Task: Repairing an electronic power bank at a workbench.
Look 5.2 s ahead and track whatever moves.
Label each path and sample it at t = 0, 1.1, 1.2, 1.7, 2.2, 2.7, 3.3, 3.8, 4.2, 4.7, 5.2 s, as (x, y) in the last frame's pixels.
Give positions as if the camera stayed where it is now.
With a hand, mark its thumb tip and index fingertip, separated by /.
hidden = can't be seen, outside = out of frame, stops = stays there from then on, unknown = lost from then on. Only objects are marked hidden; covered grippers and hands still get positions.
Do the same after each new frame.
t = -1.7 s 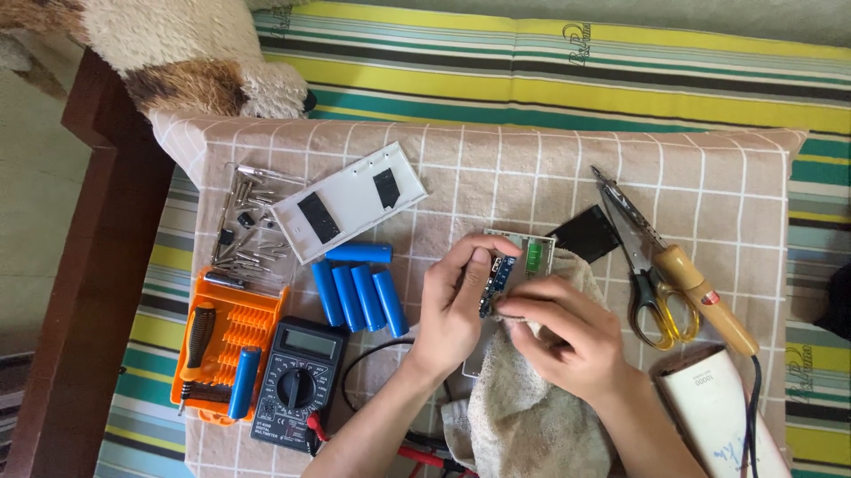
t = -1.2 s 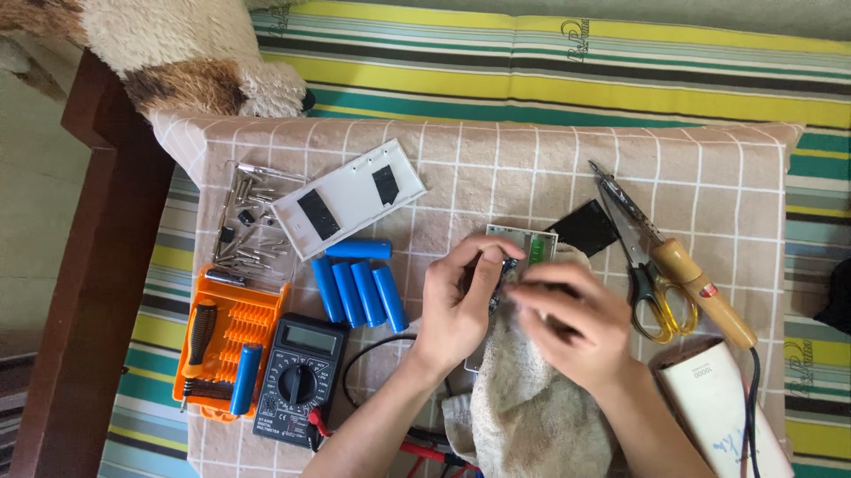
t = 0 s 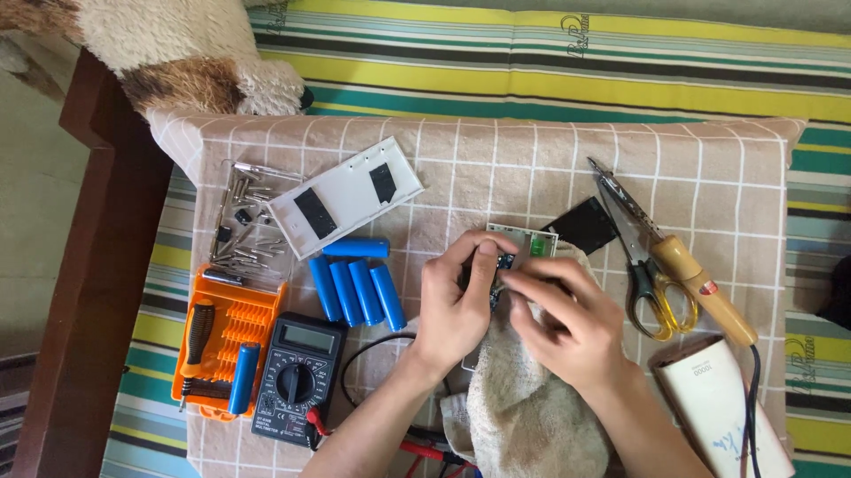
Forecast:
left hand: (494, 248)/(516, 246) (468, 240)/(517, 253) (460, 241)/(519, 255) (461, 246)/(523, 252) (463, 243)/(521, 247) (462, 240)/(517, 246) (471, 240)/(525, 240) (470, 237)/(522, 246) (469, 239)/(522, 251) (474, 240)/(525, 247) (478, 239)/(526, 246)
right hand: (506, 295)/(507, 281) (503, 303)/(505, 293) (495, 312)/(497, 306) (506, 299)/(516, 292) (500, 306)/(504, 299) (495, 310)/(497, 310) (498, 309)/(502, 308) (498, 302)/(502, 304) (491, 316)/(491, 316) (496, 299)/(502, 306) (507, 290)/(515, 281)

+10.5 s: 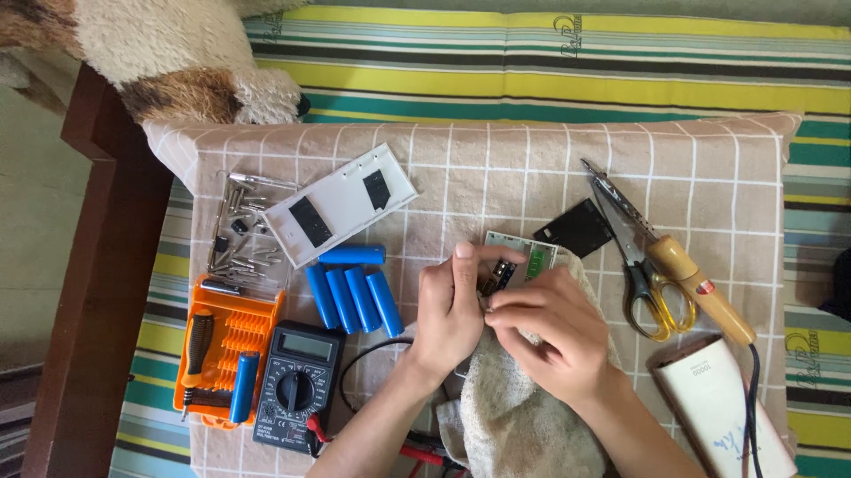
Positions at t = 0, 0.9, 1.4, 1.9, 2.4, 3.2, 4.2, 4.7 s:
right hand: (488, 314)/(493, 314) (504, 293)/(511, 287) (498, 304)/(500, 299) (492, 307)/(495, 305) (504, 295)/(507, 293) (517, 278)/(522, 275) (545, 267)/(567, 255) (523, 279)/(540, 254)

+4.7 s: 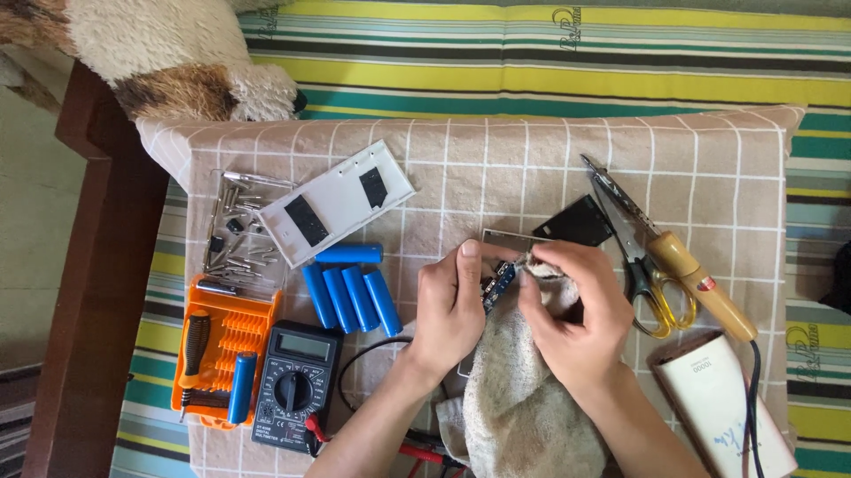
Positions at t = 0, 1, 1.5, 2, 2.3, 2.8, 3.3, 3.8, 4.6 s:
left hand: (474, 243)/(512, 253) (476, 243)/(513, 251) (469, 240)/(512, 252) (456, 241)/(503, 257) (459, 240)/(503, 255) (470, 243)/(508, 254) (466, 241)/(504, 252) (457, 242)/(494, 252) (463, 243)/(485, 258)
right hand: (522, 276)/(539, 252) (516, 286)/(522, 274) (491, 310)/(495, 307) (479, 327)/(479, 324) (484, 315)/(486, 313) (500, 299)/(504, 297) (492, 310)/(497, 306) (484, 328)/(488, 319) (488, 317)/(494, 312)

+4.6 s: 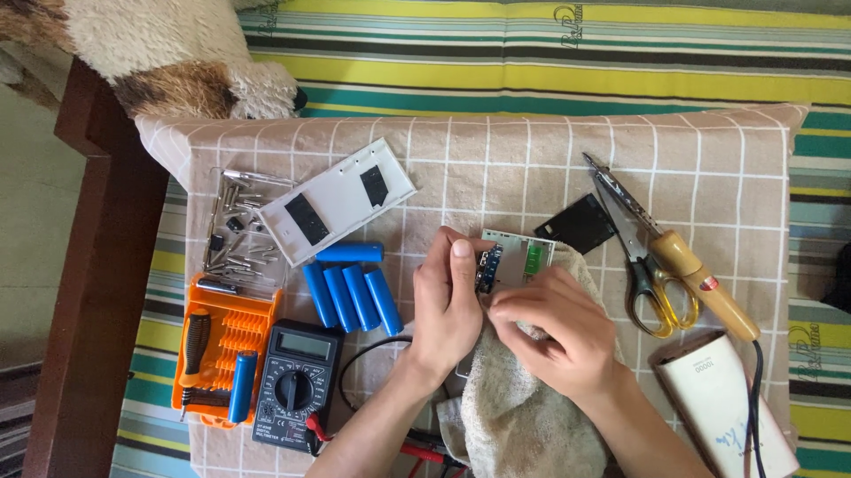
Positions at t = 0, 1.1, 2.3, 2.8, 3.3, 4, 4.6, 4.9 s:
left hand: (464, 242)/(486, 257) (466, 243)/(503, 261) (452, 240)/(495, 251) (446, 239)/(498, 245) (447, 240)/(497, 248) (449, 240)/(497, 247) (451, 241)/(504, 252) (453, 238)/(504, 251)
right hand: (489, 316)/(495, 311) (506, 294)/(509, 278) (508, 287)/(505, 273) (522, 282)/(502, 268) (516, 288)/(497, 277) (524, 285)/(505, 275) (514, 293)/(496, 285) (522, 285)/(504, 272)

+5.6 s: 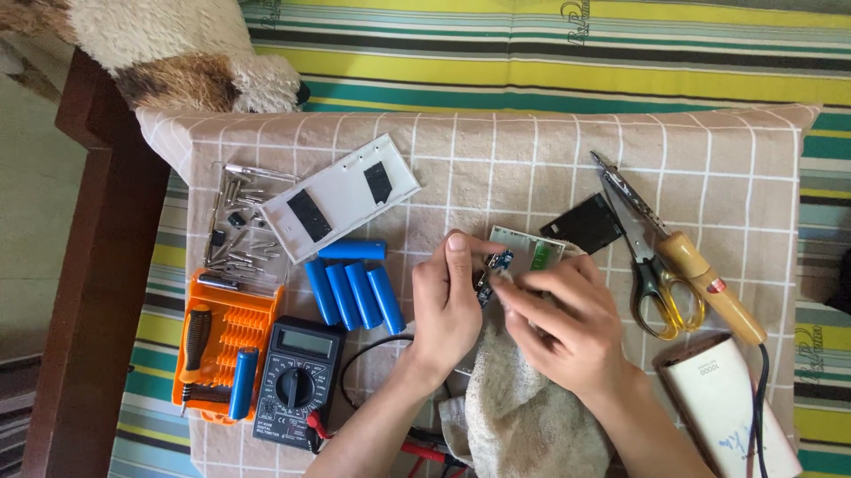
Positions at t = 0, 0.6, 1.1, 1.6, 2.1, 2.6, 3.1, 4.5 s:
right hand: (516, 292)/(499, 285) (507, 294)/(499, 283) (507, 291)/(500, 280) (514, 281)/(513, 271) (510, 287)/(502, 279) (504, 296)/(494, 291) (497, 305)/(486, 298) (491, 309)/(486, 304)

